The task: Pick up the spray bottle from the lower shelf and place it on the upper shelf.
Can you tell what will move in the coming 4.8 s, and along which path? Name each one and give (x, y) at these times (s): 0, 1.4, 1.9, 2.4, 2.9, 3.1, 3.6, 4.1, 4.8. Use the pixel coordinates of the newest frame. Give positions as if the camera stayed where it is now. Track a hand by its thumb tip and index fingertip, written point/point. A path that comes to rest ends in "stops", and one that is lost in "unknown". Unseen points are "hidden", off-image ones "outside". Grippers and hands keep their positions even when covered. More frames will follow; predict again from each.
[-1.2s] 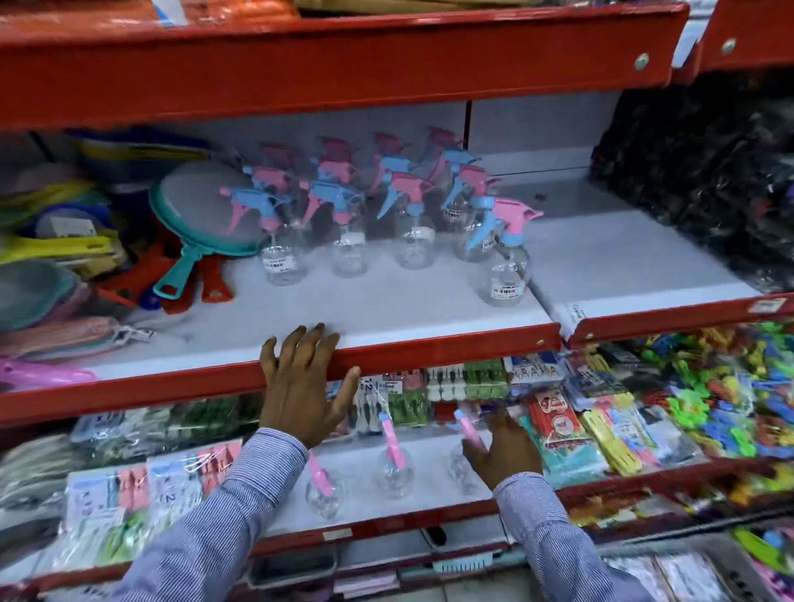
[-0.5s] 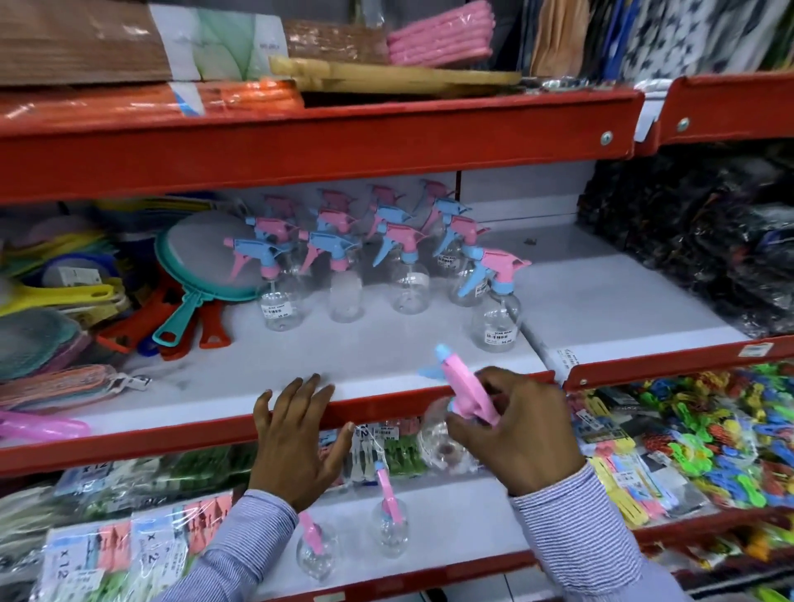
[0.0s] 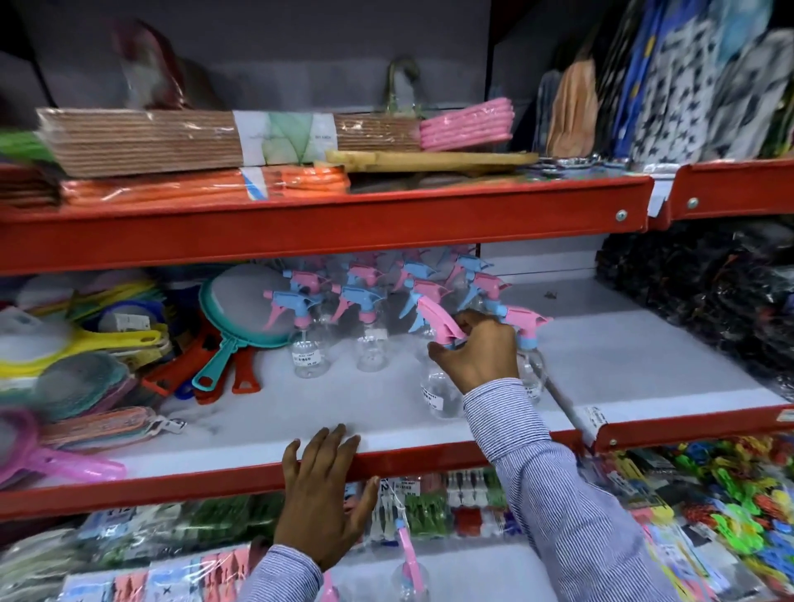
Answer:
clear spray bottle with pink and blue trigger: (411, 571) (411, 571) (400, 564) (361, 509) (346, 380) (350, 379) (357, 378) stops
clear spray bottle with pink and blue trigger: (329, 590) (329, 590) (329, 590) (329, 590) (329, 590) (329, 590) (329, 590) (329, 590) (294, 569)
left hand: (373, 483)/(359, 450) (349, 474)/(333, 435) (310, 478)/(292, 451) (308, 482)/(297, 455) (308, 484)/(298, 456) (307, 485)/(298, 457) (307, 484)/(297, 455) (247, 486)/(238, 456) (246, 490)/(239, 455)
right hand: (434, 348)/(443, 335) (458, 398)/(481, 367) (386, 579)/(406, 557) (374, 506)/(392, 485) (351, 364)/(367, 353) (351, 363)/(379, 331) (358, 364)/(401, 310) (339, 536)/(349, 524) (297, 562)/(298, 534)

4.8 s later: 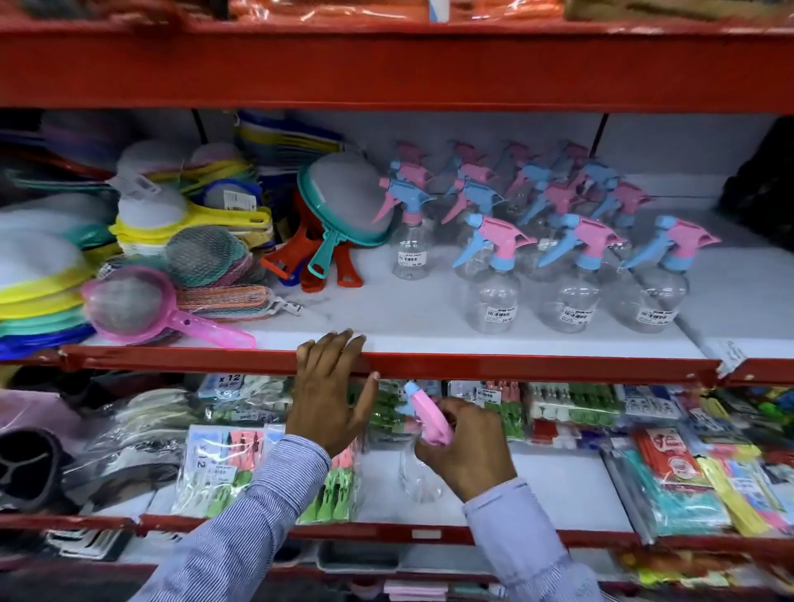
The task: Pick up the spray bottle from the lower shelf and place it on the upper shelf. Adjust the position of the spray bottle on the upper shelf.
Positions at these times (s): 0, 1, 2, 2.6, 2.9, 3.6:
clear spray bottle with pink and blue trigger: (424, 447) (410, 279) stops
left hand: (372, 374)/(361, 343) (372, 375)/(364, 346) (416, 318)/(400, 283) (423, 323)/(414, 303) (489, 325)/(463, 292) (489, 315)/(484, 297)
right hand: (426, 442)/(423, 419) (404, 265)/(435, 214) (427, 319)/(432, 300) (506, 340)/(503, 325) (509, 325)/(533, 292) (564, 328)/(566, 312)

